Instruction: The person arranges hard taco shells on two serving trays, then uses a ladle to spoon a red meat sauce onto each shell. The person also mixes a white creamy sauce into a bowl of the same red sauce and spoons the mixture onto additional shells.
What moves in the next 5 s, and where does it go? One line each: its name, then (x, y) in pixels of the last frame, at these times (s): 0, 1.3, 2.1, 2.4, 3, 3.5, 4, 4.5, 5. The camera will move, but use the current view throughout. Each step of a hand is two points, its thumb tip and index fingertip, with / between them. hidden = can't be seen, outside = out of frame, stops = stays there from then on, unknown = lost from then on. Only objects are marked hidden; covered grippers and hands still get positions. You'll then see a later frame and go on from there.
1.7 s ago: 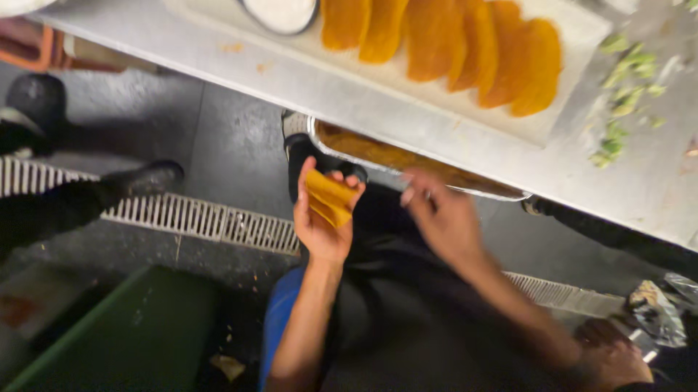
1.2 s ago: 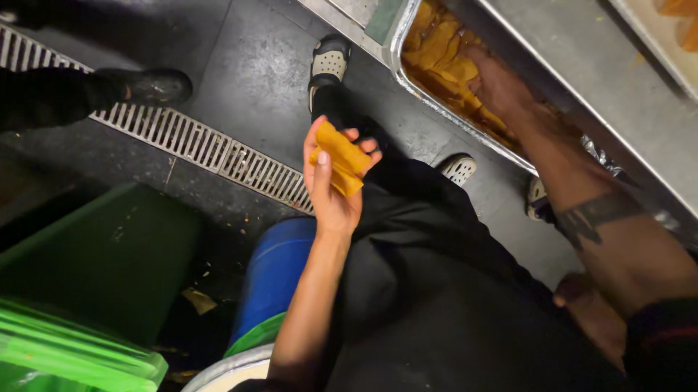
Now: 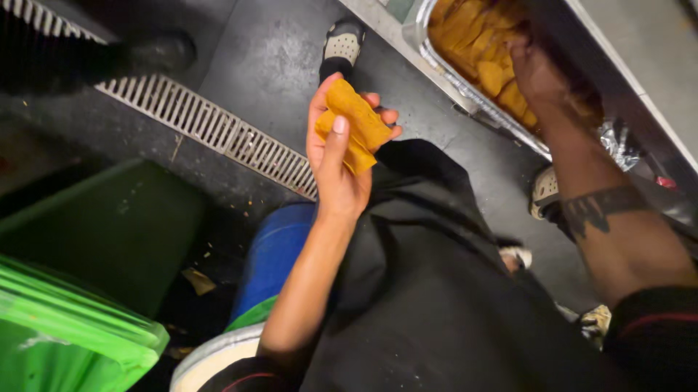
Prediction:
yellow hard taco shell: (359, 114) (412, 91) outside outside outside outside stops
yellow hard taco shell: (349, 149) (397, 136) hidden hidden hidden hidden outside outside outside
left hand: (339, 119)/(337, 79) (391, 88)/(390, 29) outside outside outside outside unknown
right hand: (500, 17)/(513, 9) outside outside outside outside outside outside outside outside

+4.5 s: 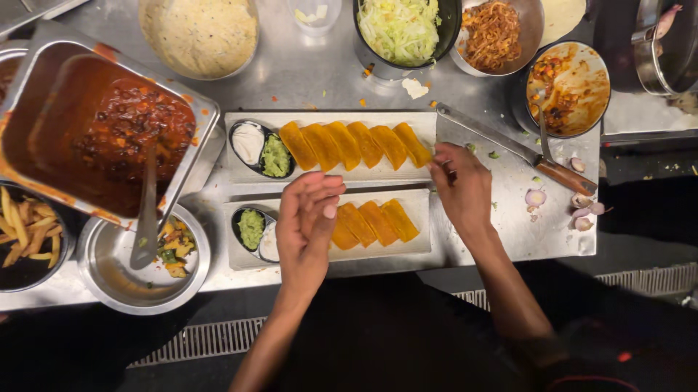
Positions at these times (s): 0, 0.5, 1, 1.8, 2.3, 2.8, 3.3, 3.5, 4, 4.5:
square steel pan of red sauce: (106, 127) (106, 127) (106, 127) (121, 111) (120, 106) (116, 109) (127, 105) (118, 108) (111, 114) (108, 115)
steel ladle: (148, 196) (148, 196) (148, 196) (85, 108) (198, 150) (113, 153) (178, 161) (195, 168) (312, 157) (344, 188)
left hand: (336, 203)/(323, 173) (299, 228)/(295, 209) outside (108, 97)/(94, 57) (105, 94)/(92, 58) (93, 94)/(83, 60) (101, 88)/(94, 55) (96, 90)/(90, 56) (82, 98)/(77, 68) (72, 100)/(69, 69)
right hand: (431, 165)/(437, 146) (405, 161)/(405, 146) (216, 164)/(211, 170) (260, 140)/(216, 108) (312, 202)/(304, 171) (251, 194)/(242, 160) (293, 194)/(282, 173) (295, 225)/(288, 204) (367, 255)/(367, 227) (379, 245)/(386, 226)

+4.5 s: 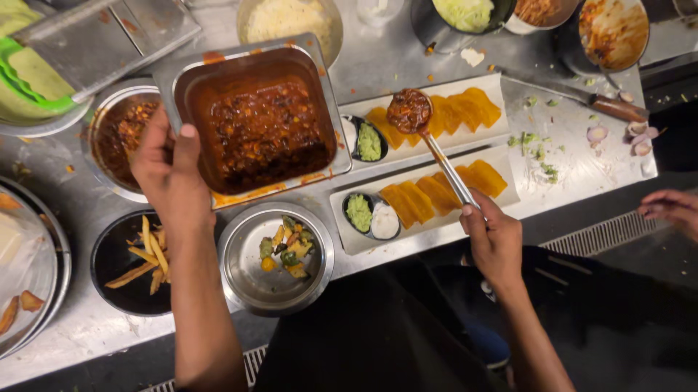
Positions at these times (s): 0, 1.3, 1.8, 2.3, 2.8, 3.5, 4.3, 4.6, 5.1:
steel ladle: (438, 155) (451, 150) (464, 146) (453, 150) (471, 145) (467, 147) (466, 133) (270, 147) (293, 154)
left hand: (192, 122)/(180, 96) (183, 128)/(171, 103) (183, 128)/(168, 101) (182, 127)/(169, 101) (181, 129)/(169, 101) (181, 128)/(166, 99) (184, 128)/(168, 103) (197, 118)/(176, 89) (201, 119)/(183, 91)
right hand: (468, 205)/(466, 189) (472, 206)/(473, 190) (483, 206)/(476, 189) (474, 202)/(473, 187) (491, 201)/(489, 184) (488, 202)/(491, 186) (495, 203)/(486, 183) (356, 157)/(334, 144) (385, 175)/(370, 163)

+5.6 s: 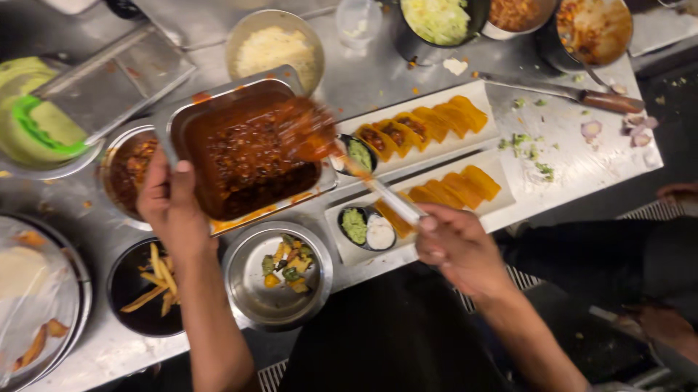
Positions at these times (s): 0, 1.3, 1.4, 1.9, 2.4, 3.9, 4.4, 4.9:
square steel pan of red sauce: (245, 149) (228, 153) (227, 153) (229, 154) (227, 152) (226, 157) (270, 128) (244, 138)
steel ladle: (358, 171) (479, 148) (478, 149) (498, 130) (493, 144) (513, 139) (516, 125) (519, 109)
left hand: (186, 162)/(172, 133) (176, 165)/(166, 138) (176, 166)/(166, 138) (177, 166)/(163, 136) (177, 165)/(164, 137) (176, 168)/(164, 141) (181, 122)/(153, 101) (174, 133)/(128, 122)
right hand: (428, 223)/(412, 211) (507, 198)/(498, 185) (508, 200)/(499, 186) (526, 179)/(519, 165) (524, 193)/(526, 179) (549, 205)/(550, 189) unknown

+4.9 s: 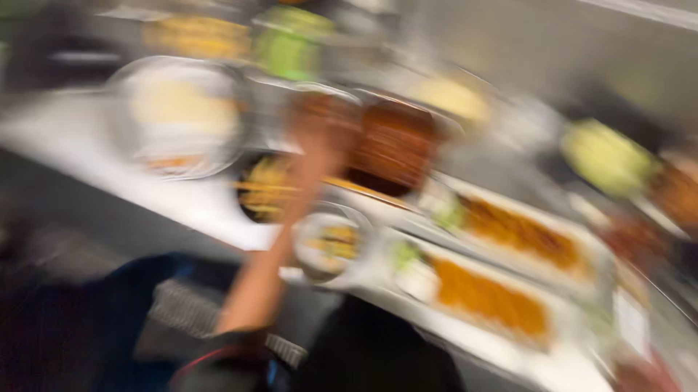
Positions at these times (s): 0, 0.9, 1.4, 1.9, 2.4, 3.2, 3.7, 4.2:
steel ladle: (630, 299) (601, 310) (596, 305) (594, 308) (593, 309) (599, 312) (601, 310) (575, 265)
left hand: (355, 113)/(337, 89) (562, 283)/(552, 234) (558, 283)/(562, 236) (554, 283)/(554, 238) (554, 283)/(553, 238) (556, 282)/(553, 236) (556, 284)/(558, 232) (490, 312)/(489, 277)
right hand: (628, 335)/(636, 318) (622, 381)/(630, 366) (613, 377)/(619, 360) (606, 376)/(619, 364) (601, 375)/(613, 362) (607, 378)/(618, 365) (603, 377)/(605, 357) (602, 345)/(595, 326)

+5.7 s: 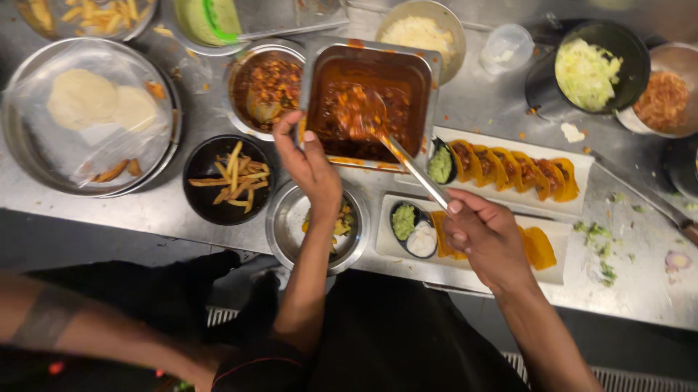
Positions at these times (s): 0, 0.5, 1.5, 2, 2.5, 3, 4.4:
square steel pan of red sauce: (369, 106) (349, 112) (349, 108) (350, 104) stops
steel ladle: (398, 152) (385, 177) (530, 226) (472, 291) (461, 291) (458, 287) (473, 289)
left hand: (308, 132)/(298, 114) (301, 139)/(291, 127) (298, 136)/(285, 121) (298, 134)/(287, 122) (297, 132)/(284, 119) stops
right hand: (454, 206)/(438, 196) (427, 240)/(413, 227) (523, 295)/(525, 276) (474, 356)/(481, 343) (464, 353)/(474, 342) (462, 349)/(472, 338) (472, 353)/(482, 342)

